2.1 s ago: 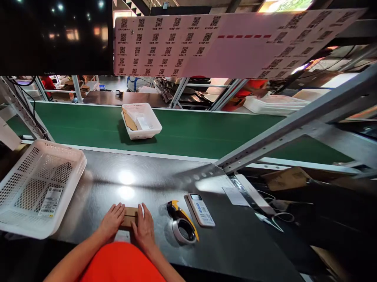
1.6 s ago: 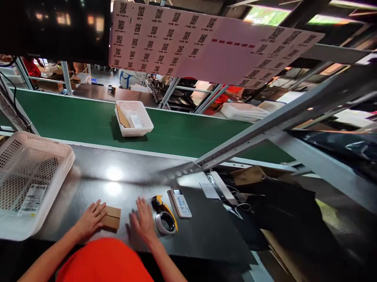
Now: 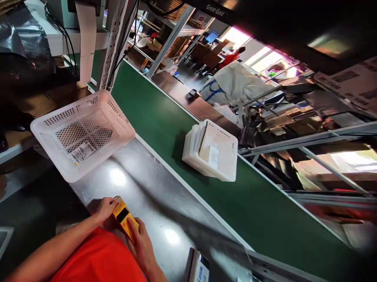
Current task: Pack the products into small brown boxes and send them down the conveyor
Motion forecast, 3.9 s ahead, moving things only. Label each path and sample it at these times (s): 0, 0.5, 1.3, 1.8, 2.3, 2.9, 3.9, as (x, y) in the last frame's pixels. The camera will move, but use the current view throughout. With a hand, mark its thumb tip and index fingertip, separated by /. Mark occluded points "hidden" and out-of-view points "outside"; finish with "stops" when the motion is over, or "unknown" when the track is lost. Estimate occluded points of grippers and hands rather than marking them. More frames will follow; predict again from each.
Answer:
small brown cardboard box: (114, 220) (112, 219) (112, 219) (111, 218) (112, 215) (113, 212) (123, 220)
yellow and black tape dispenser: (125, 219) (127, 219) (123, 215) (123, 214) (122, 216) (124, 216) (144, 242)
left hand: (117, 200)/(116, 208) (116, 195)/(116, 200) (110, 194)/(111, 197) (110, 197)/(109, 195) unknown
right hand: (131, 236)/(127, 219) (134, 236)/(127, 216) (132, 231)/(124, 212) (131, 231)/(123, 211) (131, 231)/(123, 212) (130, 232)/(123, 210) (151, 258)/(141, 238)

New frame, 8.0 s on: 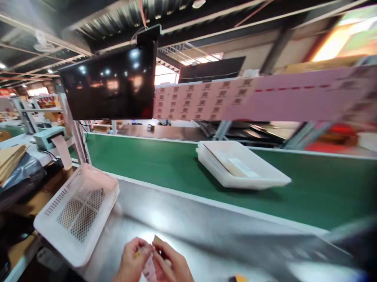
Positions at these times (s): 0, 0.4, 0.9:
small brown cardboard box: (160, 247) (169, 270) (166, 258)
printed shipping label: (148, 267) (152, 276) (150, 274)
left hand: (150, 245)/(151, 250) (149, 247)/(150, 253) (150, 255)/(150, 262)
right hand: (151, 247)/(146, 248) (154, 256)/(151, 259) (152, 255)/(148, 260)

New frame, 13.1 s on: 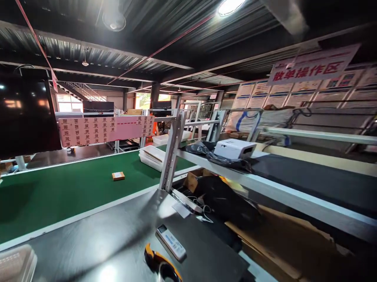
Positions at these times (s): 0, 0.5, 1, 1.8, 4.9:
yellow and black tape dispenser: (161, 265) (161, 265) (161, 265) outside outside

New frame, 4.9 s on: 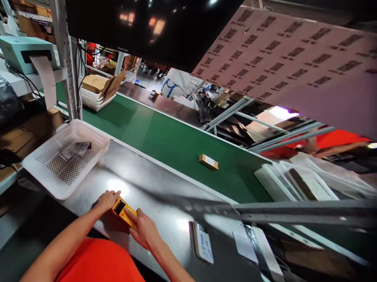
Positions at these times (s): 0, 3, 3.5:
larger brown cardboard box: (113, 217) hidden (152, 200)
small black product box: (81, 148) (82, 139) (125, 175)
translucent plastic bag: (74, 150) (62, 147) hidden
left hand: (119, 192)/(117, 196) (49, 136)/(55, 142) (117, 162)/(117, 164)
right hand: (133, 229)/(124, 209) (85, 143)/(84, 140) (128, 174)/(118, 164)

